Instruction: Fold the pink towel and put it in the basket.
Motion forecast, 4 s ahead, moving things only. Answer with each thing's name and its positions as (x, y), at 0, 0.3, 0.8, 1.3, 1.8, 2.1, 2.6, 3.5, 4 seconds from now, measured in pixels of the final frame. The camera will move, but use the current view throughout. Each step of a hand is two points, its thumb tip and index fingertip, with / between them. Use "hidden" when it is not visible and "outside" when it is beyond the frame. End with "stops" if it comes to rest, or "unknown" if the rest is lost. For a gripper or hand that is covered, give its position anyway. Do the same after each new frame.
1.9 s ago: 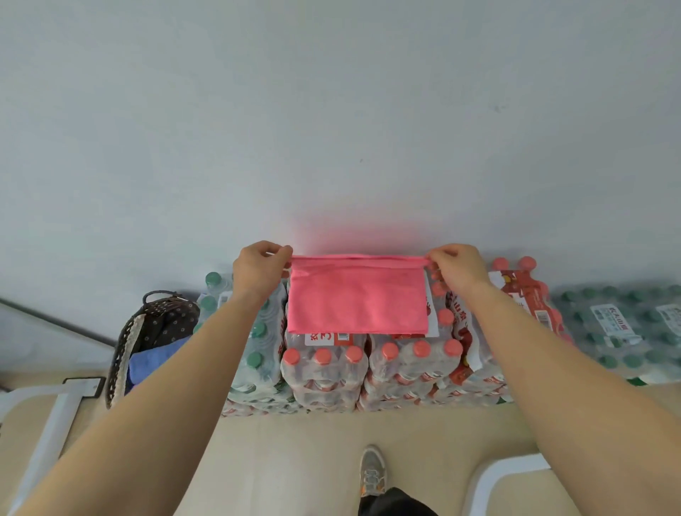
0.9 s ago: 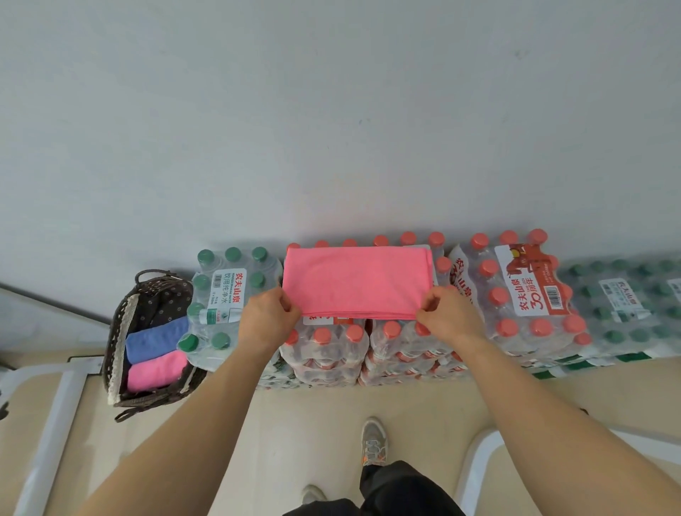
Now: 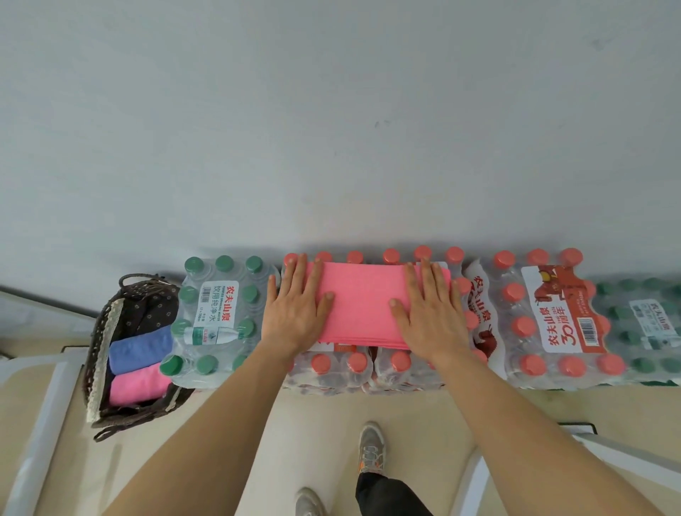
pink towel: (365, 304) (365, 304) (349, 300) (300, 300) (274, 293) (298, 308) (309, 306) stops
left hand: (330, 291)/(316, 260) (319, 278)/(308, 257) (298, 273)/(286, 272) (239, 266)/(232, 281) (228, 236)/(226, 247) (295, 248)/(285, 259) (341, 288)/(333, 300) (305, 305)/(294, 268) (293, 293)/(281, 286)
right hand: (396, 298)/(414, 263) (381, 300)/(391, 260) (310, 321)/(318, 282) (304, 344)/(304, 301) (268, 348)/(262, 307) (331, 341)/(339, 318) (359, 347)/(344, 312) (315, 315)/(327, 272) (318, 340)/(301, 311)

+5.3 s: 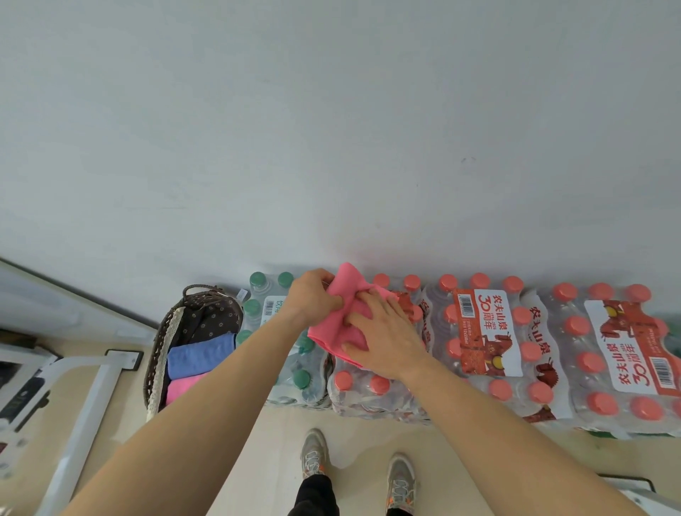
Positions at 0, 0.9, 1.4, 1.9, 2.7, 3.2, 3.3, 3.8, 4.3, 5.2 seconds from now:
pink towel: (349, 309) (373, 319) (377, 329) (375, 318) (384, 333) (248, 337) (216, 335) (188, 325) (200, 323) (211, 325)
left hand: (339, 300)/(336, 283) (361, 303)/(371, 298) (381, 321)/(378, 316) (369, 335)/(359, 304) (374, 348)/(356, 327) (237, 347)/(217, 331) (207, 344)/(185, 331) (171, 332)/(166, 328) (182, 337)/(189, 325) (192, 342)/(193, 324)
right hand: (344, 346)/(343, 320) (384, 372)/(366, 321) (391, 330)/(369, 292) (388, 335)/(382, 293) (392, 337)/(385, 316) (260, 337)/(267, 313) (234, 329)/(236, 307) (213, 318)/(211, 314) (217, 332)/(215, 322) (223, 342)/(233, 319)

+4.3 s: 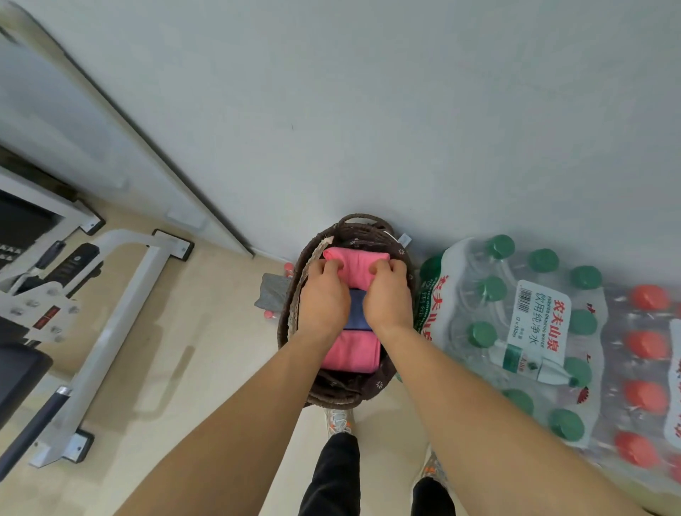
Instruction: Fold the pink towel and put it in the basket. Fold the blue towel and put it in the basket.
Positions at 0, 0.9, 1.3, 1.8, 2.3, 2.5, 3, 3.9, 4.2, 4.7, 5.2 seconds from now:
left hand: (333, 280)/(337, 264) (334, 286)/(333, 260) (335, 291)/(333, 266) (311, 321)/(304, 316) outside outside outside unknown
right hand: (381, 289)/(374, 272) (369, 296)/(381, 268) (372, 299)/(378, 268) (407, 305)/(399, 289) outside/(314, 458) outside outside unknown

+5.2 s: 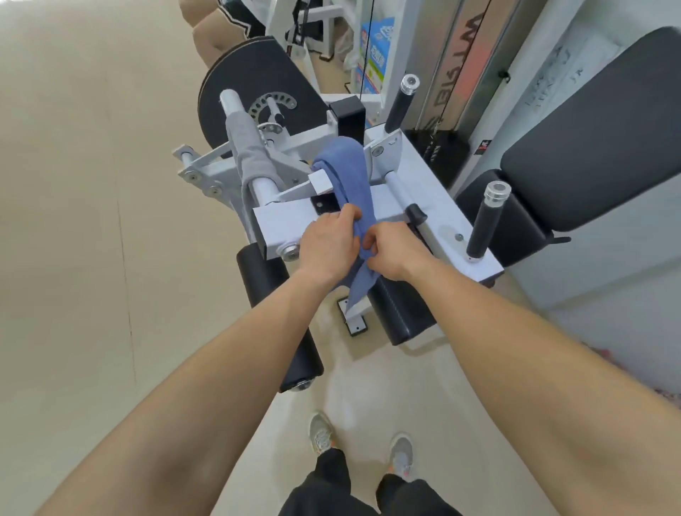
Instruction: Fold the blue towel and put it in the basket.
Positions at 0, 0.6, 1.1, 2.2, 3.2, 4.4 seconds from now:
blue towel with lettering: (354, 213) (463, 384) outside outside outside outside
left hand: (351, 233)/(353, 217) (495, 356)/(492, 354) outside outside outside outside
right hand: (372, 258)/(366, 251) (526, 371)/(514, 374) outside outside outside outside

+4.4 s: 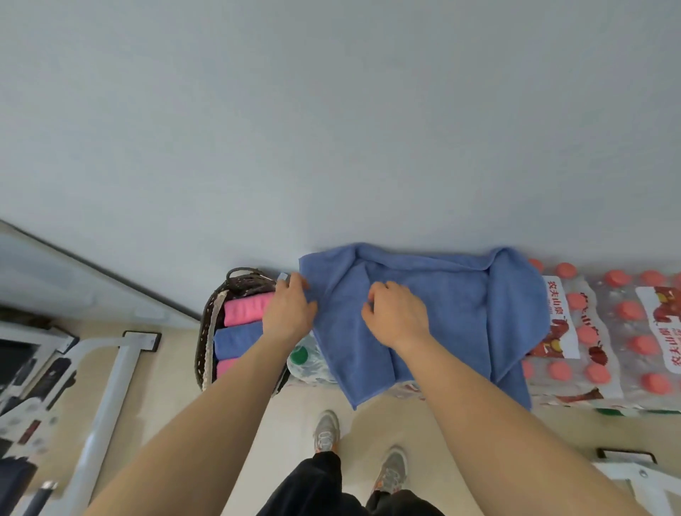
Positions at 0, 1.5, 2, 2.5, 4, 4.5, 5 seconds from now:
blue towel with lettering: (428, 317) (398, 304) (429, 337) (461, 338) (451, 318) (451, 318) (442, 319)
left hand: (311, 303)/(304, 287) (530, 321)/(552, 313) (551, 316)/(550, 320) (606, 274)/(597, 272) (308, 290)/(313, 271) (309, 281)/(316, 272) (292, 254)/(306, 250)
right hand: (369, 300)/(374, 300) (524, 340)/(526, 352) (563, 340)/(557, 339) (632, 363)/(622, 373) (351, 319)/(353, 305) (290, 334)/(314, 321) (299, 354)/(302, 343)

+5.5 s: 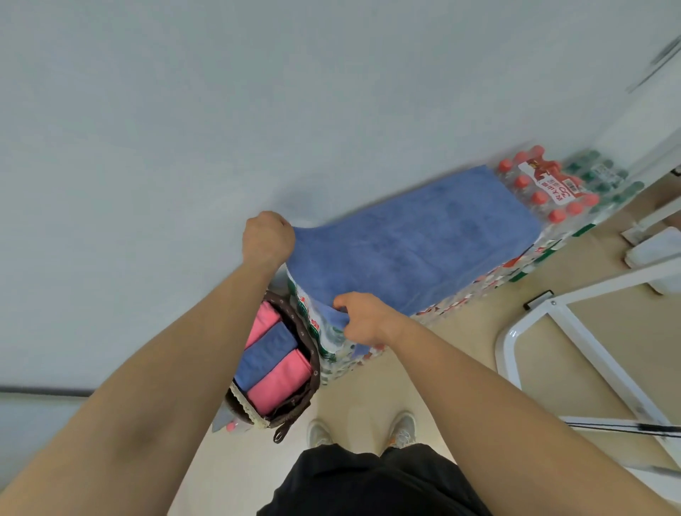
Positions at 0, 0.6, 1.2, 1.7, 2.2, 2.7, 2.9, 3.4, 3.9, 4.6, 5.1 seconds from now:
blue towel with lettering: (410, 247) (437, 242) (450, 253) (439, 260) (439, 264) (439, 257) (444, 255) (450, 249) (461, 234) (451, 221) (443, 224)
left hand: (277, 231)/(288, 236) (431, 157)/(434, 157) (497, 145)/(497, 148) (487, 161)/(484, 163) (489, 168)/(491, 160) (495, 157)/(501, 155) (499, 154)/(504, 152) (513, 148)/(521, 142) (482, 170)/(474, 171) (408, 204)/(406, 207) (413, 194)/(403, 210)
right hand: (354, 324)/(346, 323) (531, 242)/(534, 239) (562, 234)/(570, 237) (549, 225)/(546, 226) (509, 183)/(504, 182) (500, 162)/(495, 163) (509, 155)/(503, 159) (519, 154)/(511, 153) (534, 126)/(531, 130) (523, 122)/(519, 127) (550, 127)/(537, 131)

